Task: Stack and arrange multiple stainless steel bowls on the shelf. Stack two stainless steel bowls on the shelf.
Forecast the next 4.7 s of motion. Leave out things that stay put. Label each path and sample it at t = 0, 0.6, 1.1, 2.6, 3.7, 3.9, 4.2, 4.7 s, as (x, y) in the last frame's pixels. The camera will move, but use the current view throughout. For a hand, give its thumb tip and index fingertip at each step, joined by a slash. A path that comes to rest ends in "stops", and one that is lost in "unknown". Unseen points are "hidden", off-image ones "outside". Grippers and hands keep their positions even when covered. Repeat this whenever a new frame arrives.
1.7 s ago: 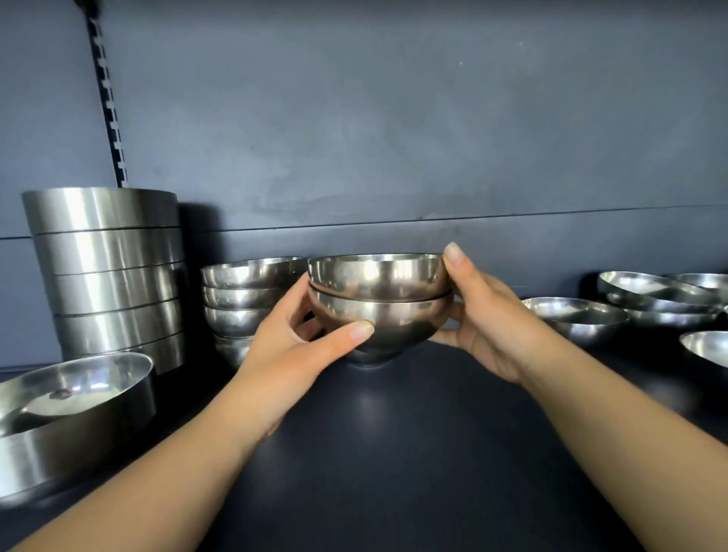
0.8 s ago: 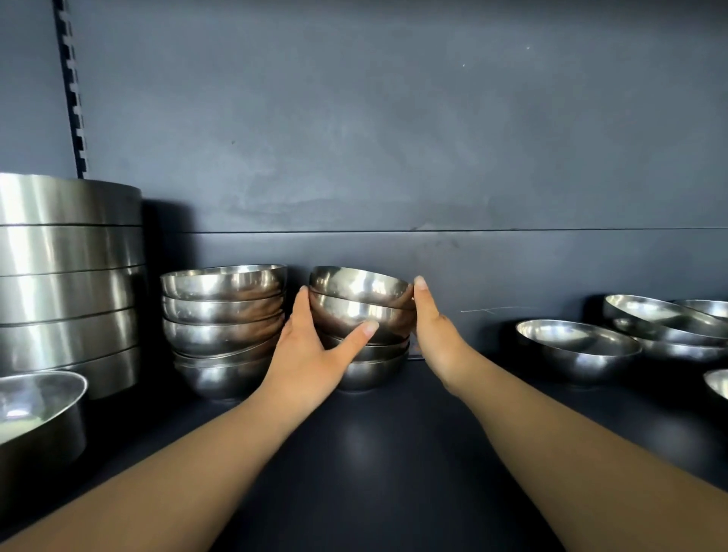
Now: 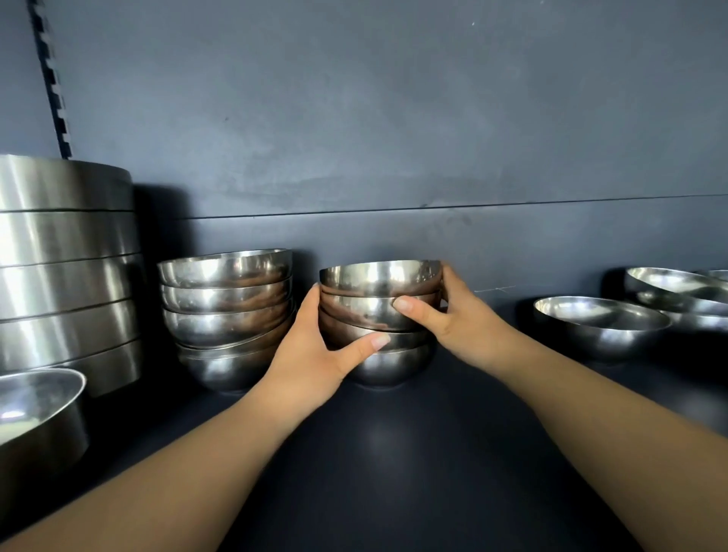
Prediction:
large straight-sided steel bowl: hidden hidden hidden outside outside (602, 359) (208, 350) outside
small round steel bowl: hidden hidden hidden outside (555, 393) (554, 386) stops
left hand: (385, 340)/(357, 288) (393, 338)/(337, 293) (381, 349)/(333, 301) outside (690, 467)/(556, 353) (671, 454)/(494, 320) (36, 392)/outside outside
right hand: (388, 301)/(404, 276) (381, 311)/(393, 295) (377, 303)/(386, 299) outside outside outside (242, 370)/(289, 293) outside

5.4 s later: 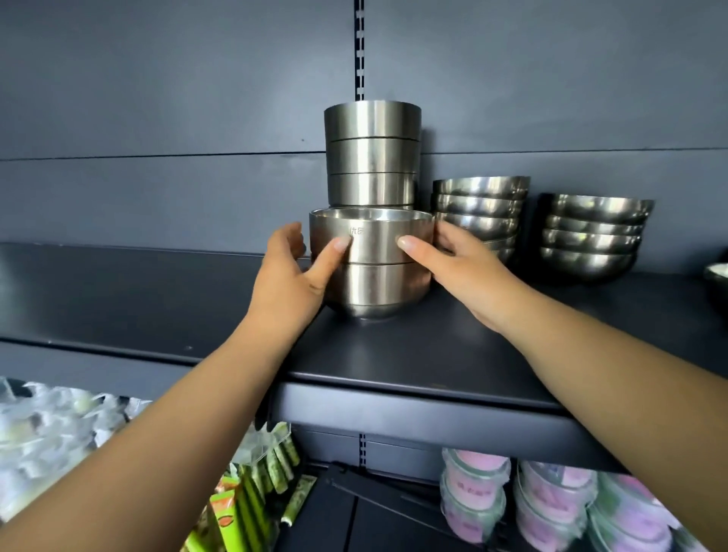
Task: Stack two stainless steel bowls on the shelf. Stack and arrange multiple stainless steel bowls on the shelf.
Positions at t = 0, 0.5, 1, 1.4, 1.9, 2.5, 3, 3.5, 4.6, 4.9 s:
pair of small steel bowls: (597, 215) (597, 215) (597, 215) (597, 215) (597, 215) (597, 215) (597, 215) (609, 219) (610, 219) (615, 212)
large straight-sided steel bowl: (372, 238) (353, 243) stops
small round steel bowl: (718, 285) (718, 285) outside (636, 160) (582, 188) (593, 188) (593, 188) (597, 191) (606, 185) (610, 173)
small round steel bowl: outside outside outside outside outside outside outside (669, 129) (617, 160) (618, 149)
left hand: (333, 232)/(301, 217) (599, 329)/(572, 314) (629, 301)/(585, 311) (596, 300)/(585, 305) (590, 279)/(574, 288) outside/(722, 295) outside (635, 197)/(539, 191) (628, 193)/(586, 193) (617, 182)/(590, 175)
right hand: (392, 238)/(391, 230) (633, 277)/(632, 255) outside (679, 125)/(676, 129) (602, 171)/(604, 173) outside outside (695, 111)/(689, 101) (629, 195)/(643, 175) (632, 183)/(652, 157)

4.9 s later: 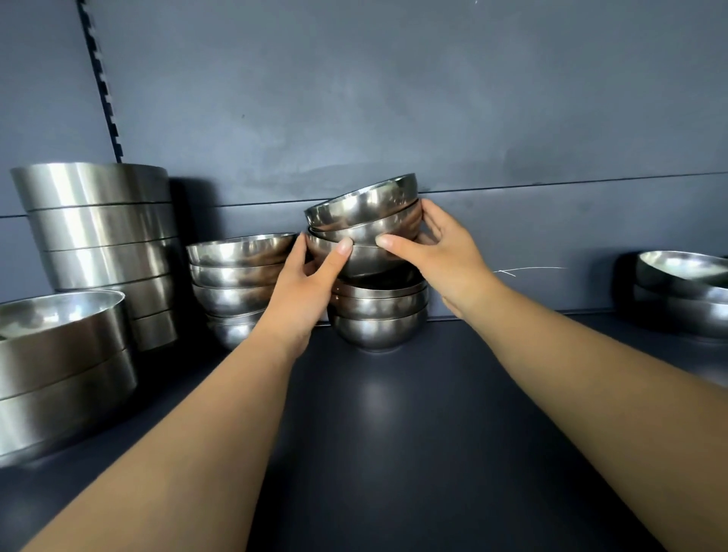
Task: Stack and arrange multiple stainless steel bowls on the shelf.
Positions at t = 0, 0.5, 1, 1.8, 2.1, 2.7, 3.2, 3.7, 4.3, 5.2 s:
small round steel bowl: (366, 228) (378, 245) stops
small round steel bowl: (362, 203) (371, 220) (374, 215) stops
medium round steel bowl: outside outside outside outside outside outside outside outside (690, 363) (609, 342)
pair of medium round steel bowls: (685, 291) (685, 291) (685, 291) (685, 291) (685, 291) (685, 291) (685, 291) (685, 291) (696, 281) (723, 258)
left hand: (355, 243)/(349, 230) (367, 261)/(363, 269) (384, 287)/(357, 267) (377, 261)/(353, 259) (374, 263)/(347, 256) (357, 245)/(303, 241) outside/(677, 292) outside (694, 390)/(699, 356) (650, 351)/(594, 341)
right hand: (376, 241)/(389, 212) (386, 250)/(397, 231) (393, 244)/(407, 248) (392, 240)/(408, 244) (395, 247)/(410, 243) (418, 259)/(447, 246) outside outside outside outside

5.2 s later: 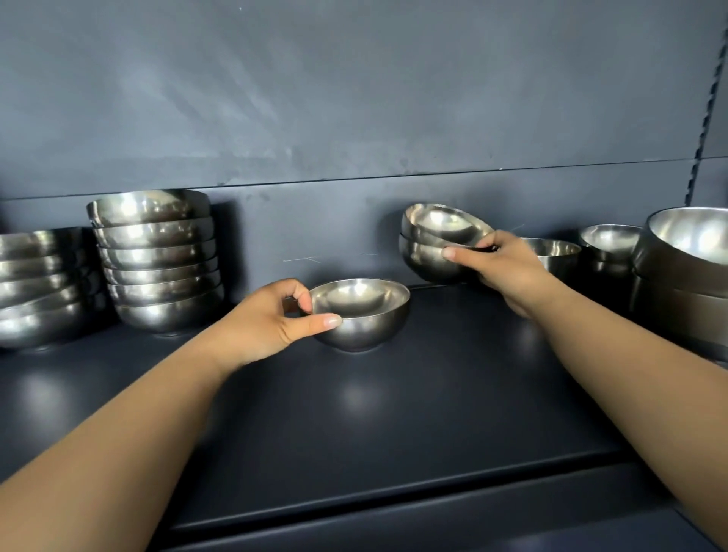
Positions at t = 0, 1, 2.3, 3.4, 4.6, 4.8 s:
medium round steel bowl: (358, 314) (363, 328) (361, 331) (363, 333) outside outside
pair of medium round steel bowls: (444, 241) (354, 270) (356, 278) (360, 278) outside outside
left hand: (339, 318)/(310, 313) (335, 309)/(339, 291) (351, 290)/(334, 282) (352, 315)/(343, 289) outside outside
right hand: (439, 249)/(473, 248) (373, 285)/(384, 271) (381, 280)/(392, 235) (386, 295)/(374, 281) outside outside

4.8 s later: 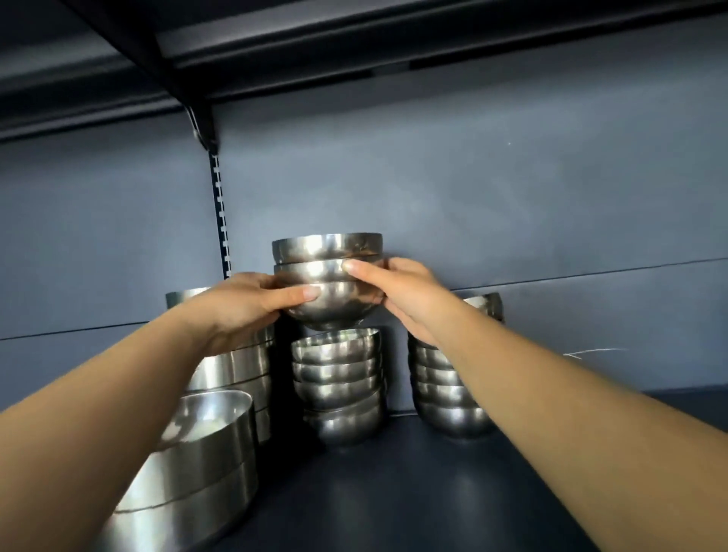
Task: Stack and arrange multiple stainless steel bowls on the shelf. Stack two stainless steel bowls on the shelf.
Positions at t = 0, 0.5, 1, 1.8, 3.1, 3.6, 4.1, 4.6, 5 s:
medium round steel bowl: (330, 305) (332, 327) stops
pair of medium round steel bowls: (328, 257) (329, 296) (331, 300) stops
left hand: (320, 291)/(326, 286) (329, 326)/(320, 323) (337, 339)/(316, 332) (431, 410)/(425, 367) outside outside outside outside outside
right hand: (339, 264)/(345, 268) (337, 297)/(349, 307) (339, 300)/(345, 309) (473, 377)/(461, 345) outside outside outside outside outside

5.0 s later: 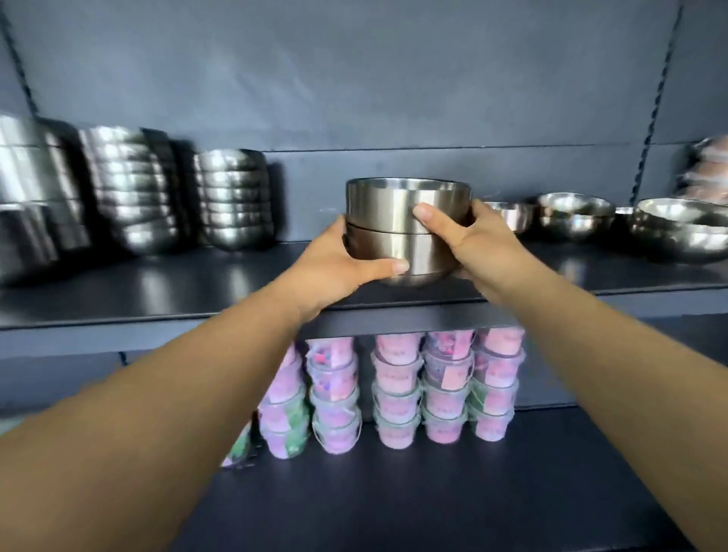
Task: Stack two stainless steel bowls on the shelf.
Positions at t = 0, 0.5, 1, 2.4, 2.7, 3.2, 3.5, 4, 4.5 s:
pair of large straight-sided steel bowls: (407, 230) (22, 207) outside outside stops
pair of rounded steel bowls: (682, 229) (682, 229) (682, 229) (682, 229) (682, 229) (682, 229) (682, 229) (670, 219) (635, 220)
left hand: (405, 268)/(381, 225) (33, 253)/(12, 200) outside outside (78, 263)/(66, 295) (440, 270)/(429, 276) (512, 255)/(502, 264) (666, 205)/(638, 205) (608, 213)/(604, 215)
right hand: (405, 203)/(423, 198) outside/(77, 178) outside (43, 236)/(86, 258) (147, 256)/(189, 283) (550, 263)/(576, 302) (629, 259)/(645, 270) (695, 215)/outside (638, 211)/(648, 216)

